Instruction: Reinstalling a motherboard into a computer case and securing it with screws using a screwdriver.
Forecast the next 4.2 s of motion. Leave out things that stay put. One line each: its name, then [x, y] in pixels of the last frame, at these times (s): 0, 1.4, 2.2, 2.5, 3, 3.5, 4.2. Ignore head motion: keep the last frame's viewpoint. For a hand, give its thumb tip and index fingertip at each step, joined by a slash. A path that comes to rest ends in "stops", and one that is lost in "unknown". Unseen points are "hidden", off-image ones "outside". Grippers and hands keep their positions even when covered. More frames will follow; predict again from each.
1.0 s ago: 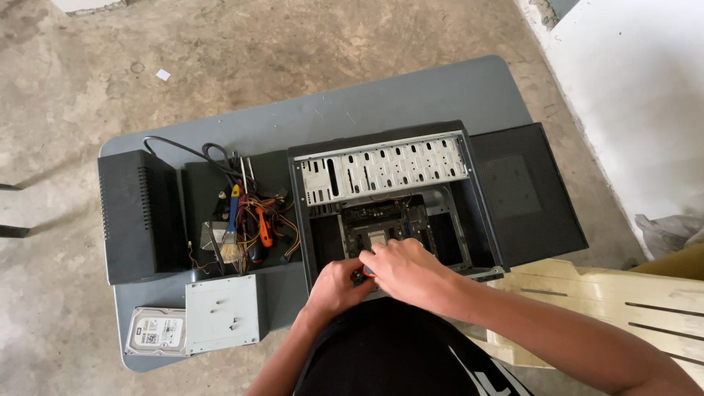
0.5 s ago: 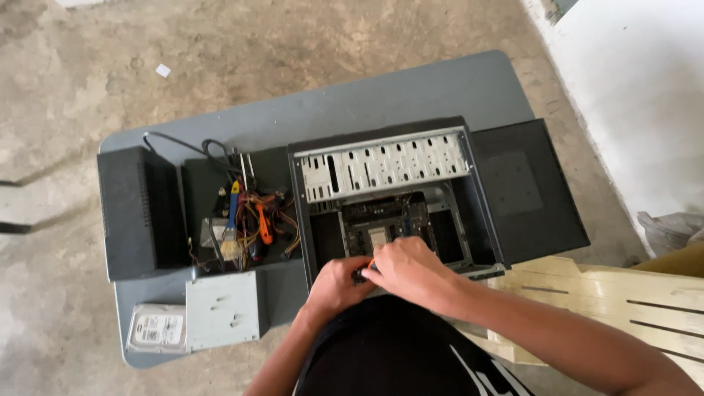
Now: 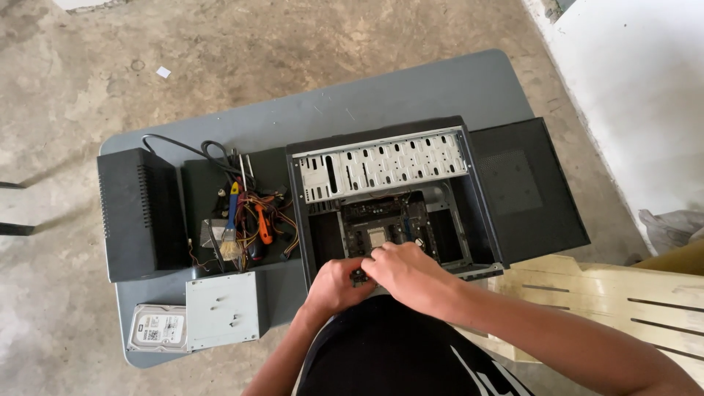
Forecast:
screwdriver with orange and dark gray handle: [363, 270] [375, 273] [365, 212] [362, 213] [349, 218] stops
left hand: [375, 284]/[369, 273] [346, 262]/[351, 234] [353, 236]/[348, 223] [351, 238]/[345, 225] [351, 238]/[351, 226] stops
right hand: [376, 277]/[382, 275] [378, 283]/[381, 267] [367, 218]/[371, 201] [364, 219]/[368, 203] [356, 223]/[357, 211] [352, 211]/[363, 209] [361, 201]/[365, 213]

